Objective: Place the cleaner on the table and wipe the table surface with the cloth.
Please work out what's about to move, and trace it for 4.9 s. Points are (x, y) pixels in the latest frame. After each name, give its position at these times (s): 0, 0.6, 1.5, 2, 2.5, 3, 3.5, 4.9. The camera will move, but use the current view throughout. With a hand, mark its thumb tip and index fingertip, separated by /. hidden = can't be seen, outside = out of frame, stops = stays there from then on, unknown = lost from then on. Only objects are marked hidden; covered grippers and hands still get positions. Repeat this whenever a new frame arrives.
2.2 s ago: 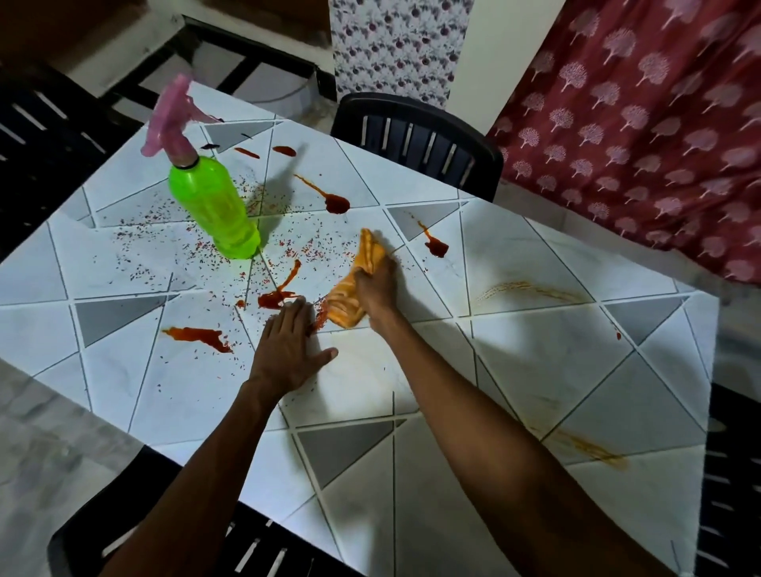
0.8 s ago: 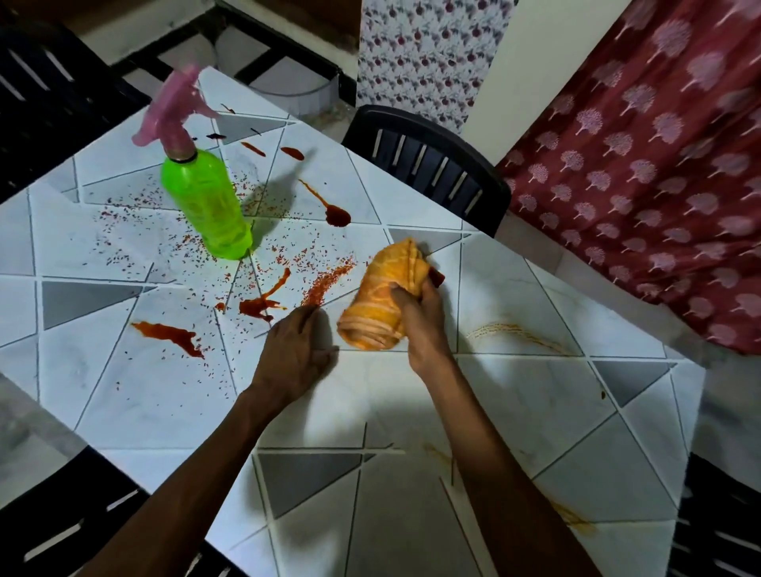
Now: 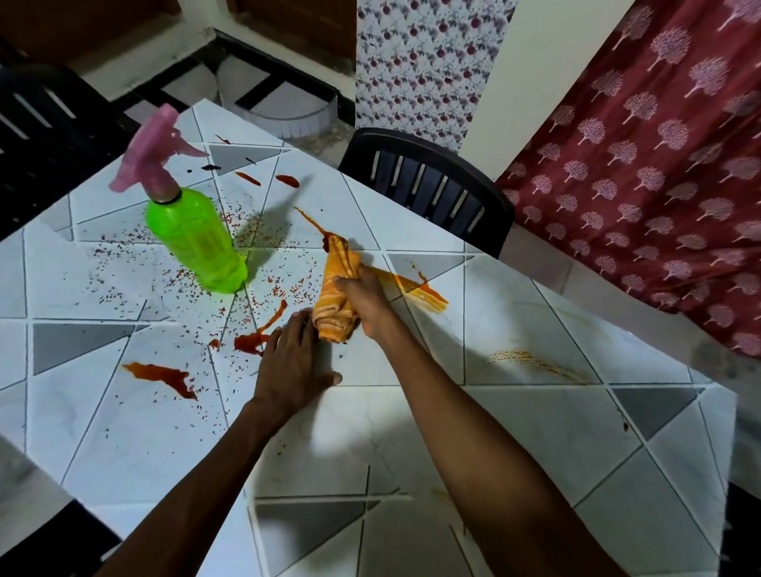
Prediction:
rolled orange cloth: (338, 289) (461, 264) (378, 342) (299, 359) (171, 545) outside (51, 445) (136, 359)
left hand: (343, 381)/(314, 316) (341, 381)/(307, 311) (267, 402)/(217, 360) (218, 453)/(187, 405) (24, 530)/(39, 517) outside (22, 361)/(47, 355) (130, 264)/(140, 259)
right hand: (336, 282)/(339, 269) (461, 242)/(464, 240) (380, 331)/(397, 305) (301, 353)/(321, 326) (170, 550)/(214, 490) outside/(86, 550) (47, 440)/(87, 422) (138, 349)/(170, 359)

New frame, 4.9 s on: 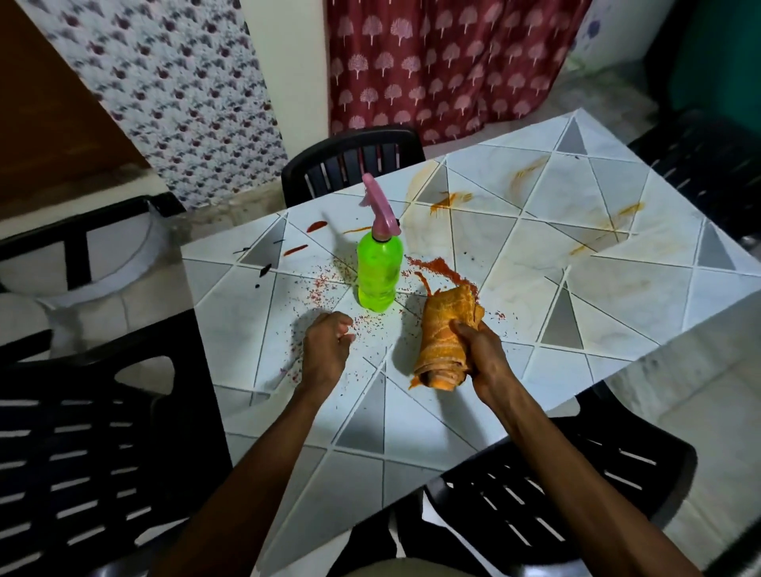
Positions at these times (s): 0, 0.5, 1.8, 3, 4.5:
green spray bottle with pink trigger: (379, 255) (385, 251) (640, 256) stops
rolled orange cloth: (447, 338) (455, 300) (675, 343) (687, 341) (517, 334)
left hand: (347, 340)/(351, 328) (407, 274)/(375, 238) (672, 281)/(638, 241) (658, 287)/(632, 237) (387, 366)/(369, 332)
right hand: (451, 325)/(456, 320) (462, 286)/(469, 285) (690, 334)/(680, 331) (702, 333)/(696, 326) (524, 334)/(524, 325)

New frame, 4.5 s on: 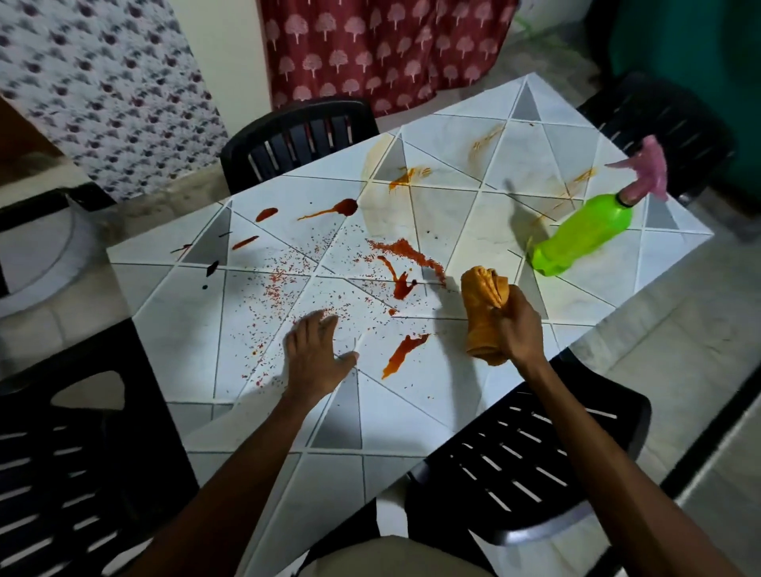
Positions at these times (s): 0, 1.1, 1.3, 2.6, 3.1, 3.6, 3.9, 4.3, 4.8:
rolled orange cloth: (485, 313) (402, 341) (453, 336) (468, 272) (389, 291) (394, 298) (442, 227) (393, 240) (370, 289)
left hand: (356, 357)/(334, 323) (355, 369)/(332, 332) (356, 368)/(334, 332) (351, 331)/(335, 301) (340, 326)/(321, 304) (328, 322)/(314, 303) (332, 311)/(313, 291) (327, 310)/(301, 293) (322, 306)/(298, 292)
right hand: (493, 312)/(492, 302) (403, 339)/(396, 327) (458, 333)/(455, 311) (470, 267)/(465, 252) (387, 297)/(385, 297) (404, 294)/(393, 279) (445, 220)/(438, 213) (386, 235)/(388, 235) (379, 288)/(366, 273)

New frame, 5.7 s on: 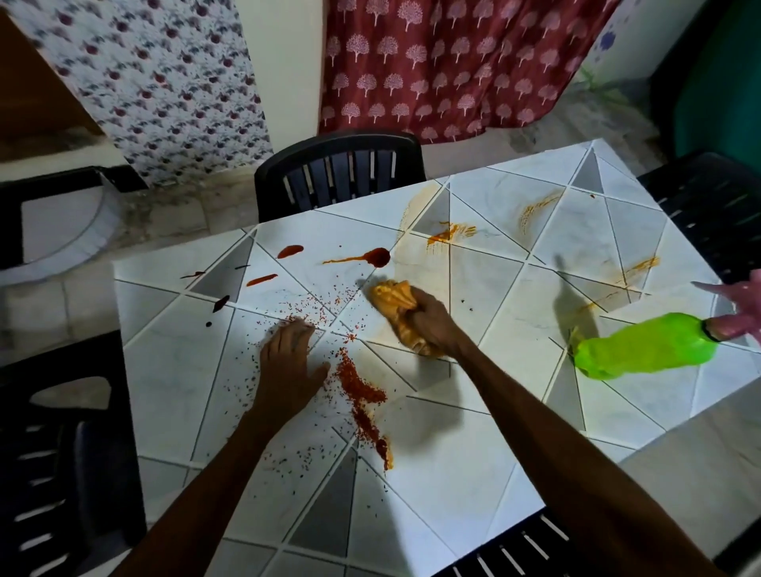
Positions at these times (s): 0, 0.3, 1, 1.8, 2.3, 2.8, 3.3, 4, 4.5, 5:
rolled orange cloth: (398, 312) (372, 362) (365, 278) (326, 269) (287, 375) (301, 287) (243, 380) (170, 361) (265, 447) (196, 348)
left hand: (332, 360)/(310, 332) (328, 364)/(307, 338) (304, 373)/(276, 340) (258, 383)/(231, 355) (246, 398)/(217, 371) (215, 393)/(200, 375) (200, 409)/(191, 393) (196, 466)/(168, 433) (191, 475)/(174, 447) (174, 469)/(180, 443)
right hand: (399, 310)/(398, 294) (380, 364)/(370, 343) (362, 279)/(365, 260) (333, 269)/(325, 253) (303, 378)/(286, 355) (310, 288)/(297, 267) (254, 384)/(248, 369) (179, 369)/(168, 350) (278, 437)/(257, 423) (192, 337)/(175, 318)

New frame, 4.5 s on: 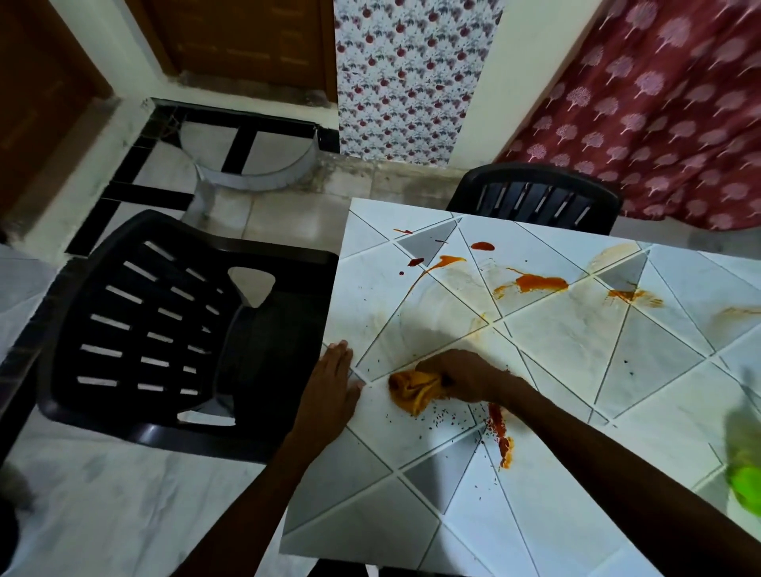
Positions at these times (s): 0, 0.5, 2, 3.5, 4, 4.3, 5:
rolled orange cloth: (417, 389) (404, 286) (429, 338) (417, 292) (418, 349) (374, 305) (414, 430)
left hand: (362, 378)/(348, 352) (349, 367)/(352, 351) (348, 374)/(353, 350) (357, 370)/(356, 349) (361, 377)/(363, 351) (356, 388)/(356, 366) (337, 433)/(343, 421)
right hand: (433, 387)/(416, 368) (408, 277)/(398, 257) (430, 321)/(435, 305) (435, 316)/(437, 286) (438, 360)/(425, 327) (390, 318)/(387, 287) (441, 429)/(411, 409)

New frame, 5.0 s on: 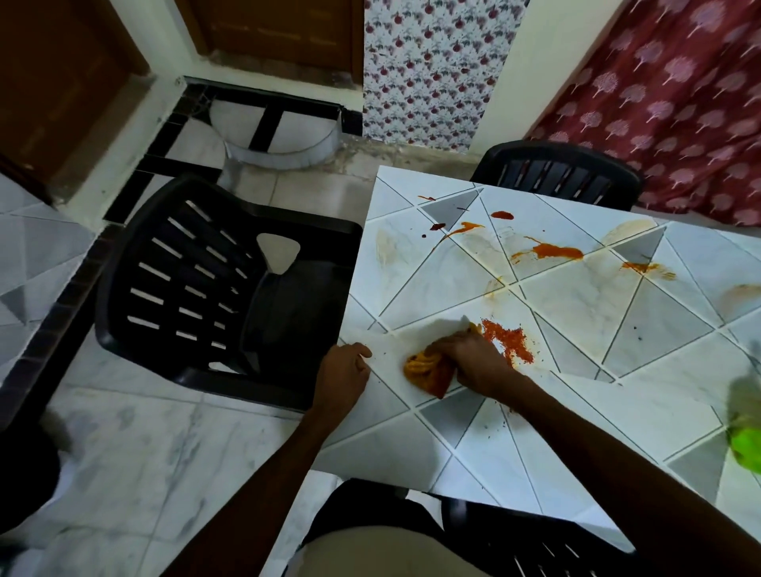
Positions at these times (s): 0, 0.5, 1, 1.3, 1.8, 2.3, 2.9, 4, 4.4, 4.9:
rolled orange cloth: (432, 370) (367, 356) (447, 397) (464, 331) (569, 314) (478, 332) (464, 370) (492, 391) (489, 407) (466, 397)
left hand: (362, 369)/(368, 359) (355, 426)/(356, 402) (362, 432)/(357, 397) (392, 406)/(391, 364) (423, 392)/(426, 331) (420, 393)/(423, 332) (419, 395)/(415, 341) (412, 396)/(414, 353) (390, 406)/(397, 365) (383, 389)/(395, 359)
right hand: (457, 370)/(430, 351) (372, 354)/(365, 349) (438, 396)/(436, 389) (485, 356)/(476, 322) (576, 322)/(585, 314) (489, 345)/(493, 321) (482, 390)/(476, 364) (502, 416)/(506, 399) (486, 427)/(503, 420) (473, 411)/(483, 398)

